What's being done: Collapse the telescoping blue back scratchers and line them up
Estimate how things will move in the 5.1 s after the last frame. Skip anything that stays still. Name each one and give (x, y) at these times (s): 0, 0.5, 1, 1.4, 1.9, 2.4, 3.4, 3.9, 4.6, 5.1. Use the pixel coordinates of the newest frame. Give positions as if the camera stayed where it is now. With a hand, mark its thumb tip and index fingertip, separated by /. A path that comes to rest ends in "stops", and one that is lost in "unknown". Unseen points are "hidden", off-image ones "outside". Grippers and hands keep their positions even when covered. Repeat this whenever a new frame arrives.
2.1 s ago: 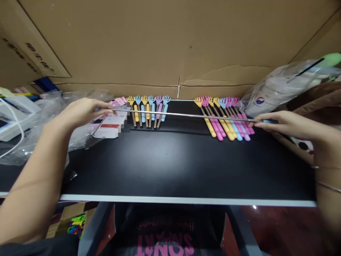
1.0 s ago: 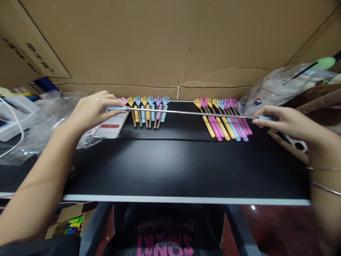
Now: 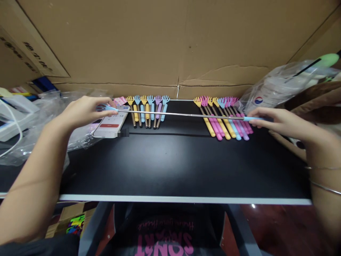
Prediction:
blue telescoping back scratcher: (184, 114) (184, 123) (188, 130) (189, 130) (190, 131) (190, 134) (187, 126) (188, 128) (184, 124) (187, 128)
left hand: (117, 114)/(112, 109) (134, 123)/(129, 122) (156, 132)/(151, 130) (157, 131)/(151, 130) (158, 132)/(151, 130) (157, 132)/(152, 129) (151, 125)/(148, 125) (155, 129)/(154, 128) (156, 126)/(152, 127) (159, 129)/(153, 128)
right hand: (248, 123)/(246, 121) (238, 129)/(233, 129) (222, 134)/(218, 137) (221, 134)/(217, 137) (220, 134)/(218, 137) (218, 138)/(217, 145) (226, 124)/(225, 128) (222, 126)/(220, 133) (224, 123)/(224, 125) (222, 123)/(224, 131)

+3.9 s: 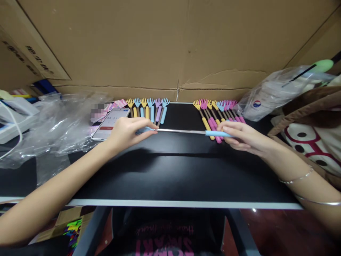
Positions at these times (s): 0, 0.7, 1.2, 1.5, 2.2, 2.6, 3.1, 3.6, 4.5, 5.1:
blue telescoping back scratcher: (188, 132) (184, 128) (186, 131) (186, 133) (188, 125) (187, 131) (190, 136) (190, 133) (186, 146) (186, 148)
left hand: (155, 133)/(154, 131) (156, 129)/(151, 130) (158, 133)/(153, 131) (162, 135)/(159, 133) (155, 120)/(156, 121) (158, 128)/(156, 128) (165, 134)/(164, 134) (167, 131)/(165, 131) (163, 140)/(162, 141) (164, 142)/(162, 142)
right hand: (221, 130)/(219, 137) (223, 126)/(223, 128) (221, 127)/(223, 134) (217, 129)/(215, 135) (223, 126)/(222, 126) (215, 134)/(215, 133) (212, 135)/(215, 137) (213, 133)/(212, 134) (206, 150)/(206, 146) (207, 153)/(204, 148)

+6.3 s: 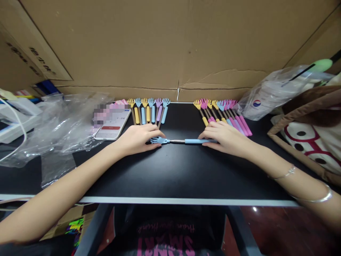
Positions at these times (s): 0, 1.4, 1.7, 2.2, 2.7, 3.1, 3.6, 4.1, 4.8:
blue telescoping back scratcher: (185, 142) (185, 141) (185, 141) (185, 143) (194, 136) (197, 131) (197, 129) (199, 121) (198, 119)
right hand: (203, 143)/(202, 140) (205, 143)/(202, 140) (205, 143)/(202, 140) (204, 147)/(195, 146) (206, 144)/(198, 142) (205, 143)/(196, 134) (204, 154)/(195, 140) (202, 140)/(196, 132) (204, 137)/(197, 127)

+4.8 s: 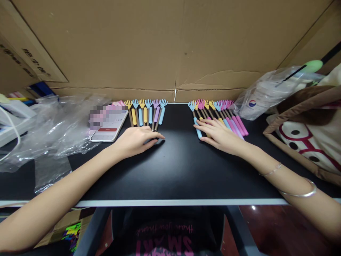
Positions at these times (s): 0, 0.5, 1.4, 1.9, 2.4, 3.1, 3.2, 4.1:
blue claw with metal rod: (159, 115) (159, 115) (159, 115) (160, 115) (165, 119) (165, 122) (166, 122) (177, 144)
blue handle sleeve: (162, 116) (162, 116) (162, 116) (162, 116) (162, 116) (176, 120) (173, 123) (187, 153)
left hand: (157, 140)/(162, 138) (157, 140)/(162, 139) (159, 140)/(164, 135) (157, 140)/(162, 127) (161, 146)/(168, 133) (162, 149)/(170, 138) stops
right hand: (201, 137)/(195, 127) (199, 150)/(189, 141) (200, 151)/(189, 141) (200, 150)/(189, 141) (199, 143)/(190, 134) (173, 117)/(173, 117) (170, 119)/(170, 119) (176, 142)/(177, 140)

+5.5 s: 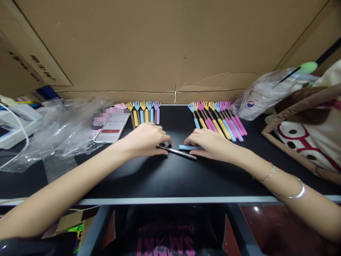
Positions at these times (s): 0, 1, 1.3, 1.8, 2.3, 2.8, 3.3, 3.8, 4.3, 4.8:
blue claw with metal rod: (168, 149) (157, 134) (157, 133) (157, 133) (157, 133) stops
blue handle sleeve: (191, 148) (206, 126) (204, 130) (203, 134) (202, 134) (201, 138) (201, 137) (201, 137) (201, 140) (201, 136)
left hand: (167, 152)/(168, 145) (168, 136)/(174, 132) (169, 134)/(174, 129) (169, 135)/(174, 130) (169, 136)/(174, 130) (169, 137)/(174, 132) (169, 137)/(174, 132) (169, 137)/(174, 132) (169, 140)/(174, 134) (171, 139)/(175, 132)
right hand: (190, 152)/(188, 146) (204, 128)/(199, 123) (201, 132)/(198, 128) (197, 134)/(198, 133) (196, 136)/(197, 134) (197, 138)/(195, 136) (196, 138)/(196, 136) (194, 140)/(192, 139) (196, 140)/(192, 137) (197, 138)/(194, 134)

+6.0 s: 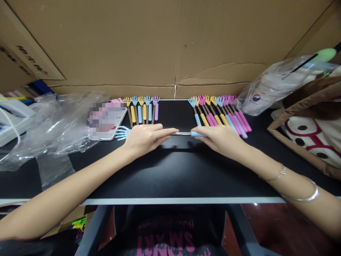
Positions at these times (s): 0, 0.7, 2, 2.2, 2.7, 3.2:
right hand: (196, 136)/(194, 134) (195, 138)/(194, 133) (195, 138)/(193, 134) (195, 136)/(194, 132) (196, 141)/(193, 143) (192, 143)/(191, 142)

